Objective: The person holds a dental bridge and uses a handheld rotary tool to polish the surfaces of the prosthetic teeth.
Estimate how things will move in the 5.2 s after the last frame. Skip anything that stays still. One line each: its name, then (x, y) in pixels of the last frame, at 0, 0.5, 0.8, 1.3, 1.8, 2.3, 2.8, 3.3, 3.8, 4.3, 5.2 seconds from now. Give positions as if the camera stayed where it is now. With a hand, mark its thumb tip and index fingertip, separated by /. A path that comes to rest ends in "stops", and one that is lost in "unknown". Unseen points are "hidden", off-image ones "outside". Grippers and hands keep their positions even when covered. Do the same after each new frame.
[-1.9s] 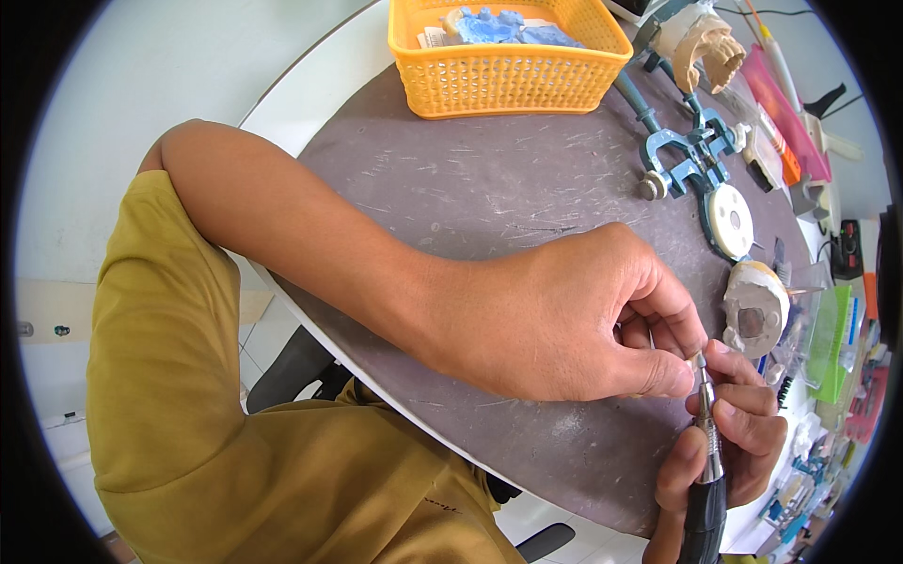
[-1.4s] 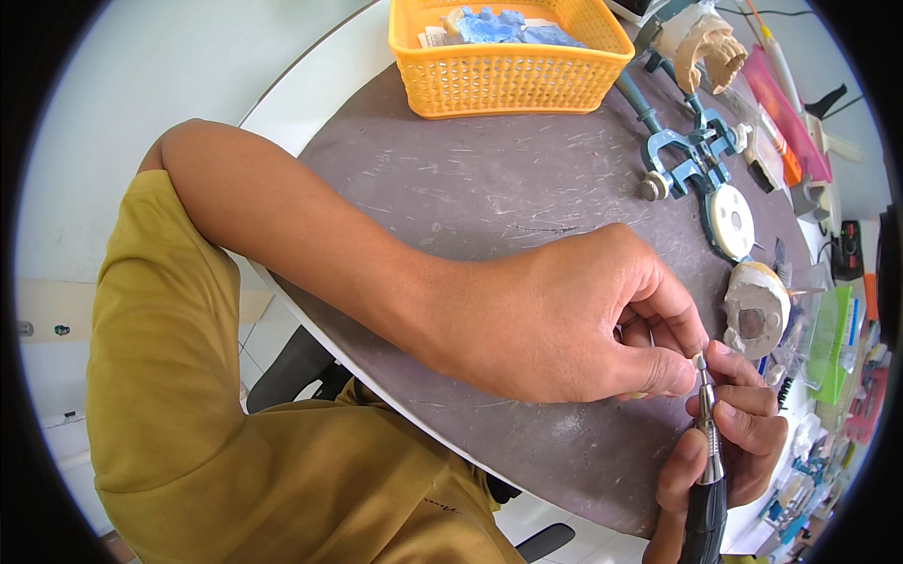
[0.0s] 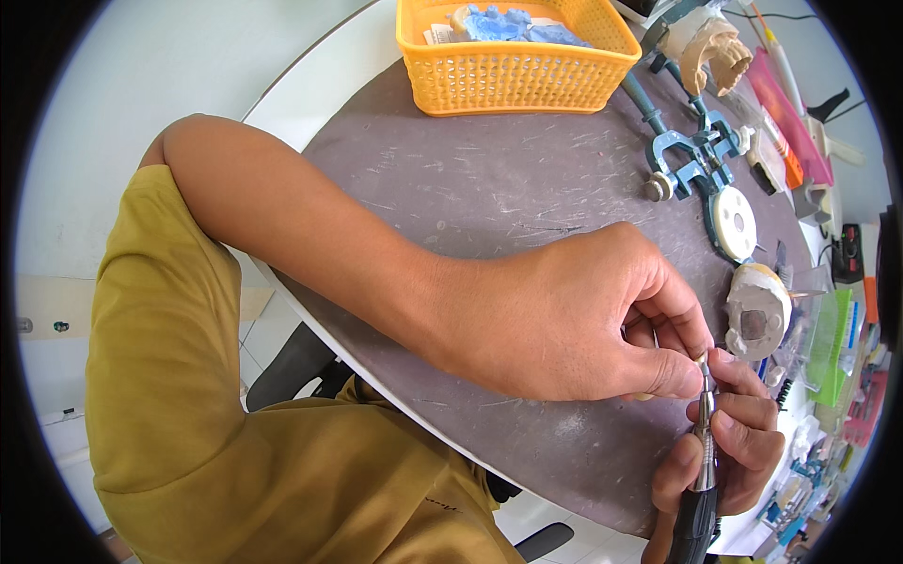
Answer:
black and silver rotary tool: (704, 478) (707, 478) (703, 476) (706, 478) (706, 475) (707, 478) (707, 476) (707, 477) (705, 480) (705, 481) (734, 483)
right hand: (680, 450)/(720, 421) (679, 451)/(720, 421) (679, 450)/(722, 418) (680, 451)/(723, 419) (679, 451)/(721, 416) (680, 453)/(722, 420) (682, 455)/(724, 421) (679, 451)/(722, 418) (680, 458)/(721, 426) (676, 455)/(720, 420) (714, 486)/(755, 388)

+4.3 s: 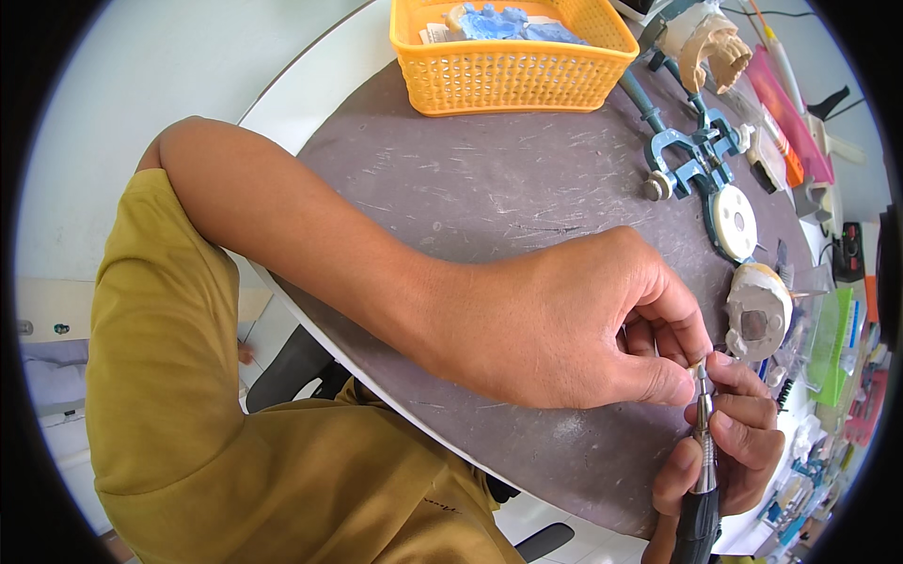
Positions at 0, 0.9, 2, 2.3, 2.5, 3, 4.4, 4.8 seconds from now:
black and silver rotary tool: (704, 482) (732, 484) (718, 471) (716, 467) (715, 467) (714, 467) (714, 468) (720, 474)
left hand: (687, 396)/(676, 381) (679, 389)/(692, 370) (690, 384)/(687, 369) (692, 382)/(686, 373) (692, 385)/(685, 377) (689, 382)/(683, 375) (686, 386)/(686, 370) (680, 393)/(689, 364)
right hand: (674, 456)/(719, 420) (713, 488)/(754, 389) (700, 439)/(734, 416) (692, 437)/(730, 410) (689, 438)/(729, 409) (687, 440)/(729, 409) (683, 440)/(725, 408) (700, 440)/(737, 412)

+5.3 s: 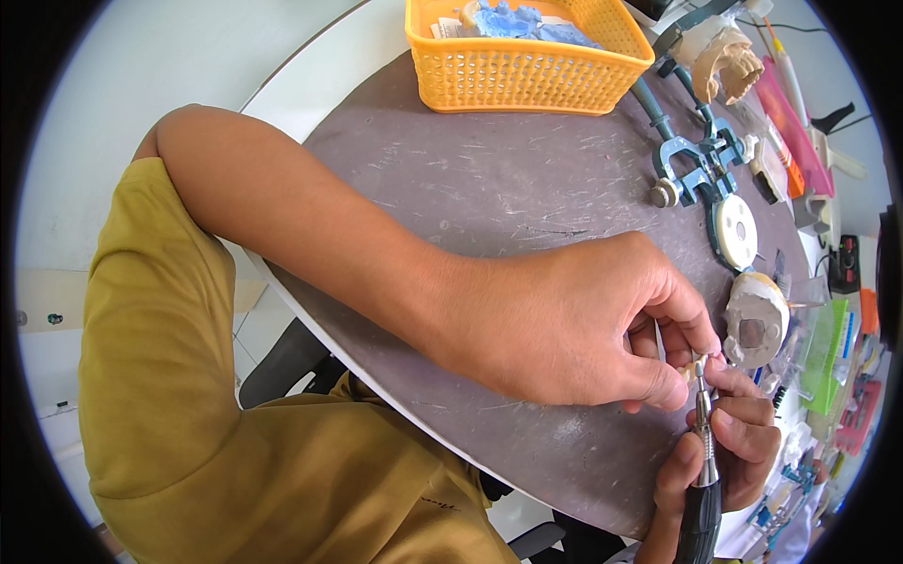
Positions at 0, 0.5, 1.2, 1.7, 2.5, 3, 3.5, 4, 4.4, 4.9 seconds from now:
left hand: (682, 400)/(685, 375) (683, 400)/(686, 373) (681, 399)/(683, 375) (678, 403)/(680, 375) (671, 403)/(685, 374) (667, 400)/(689, 373) (668, 406)/(682, 377) (669, 405)/(684, 376) (665, 404)/(685, 375) (661, 406)/(680, 377)

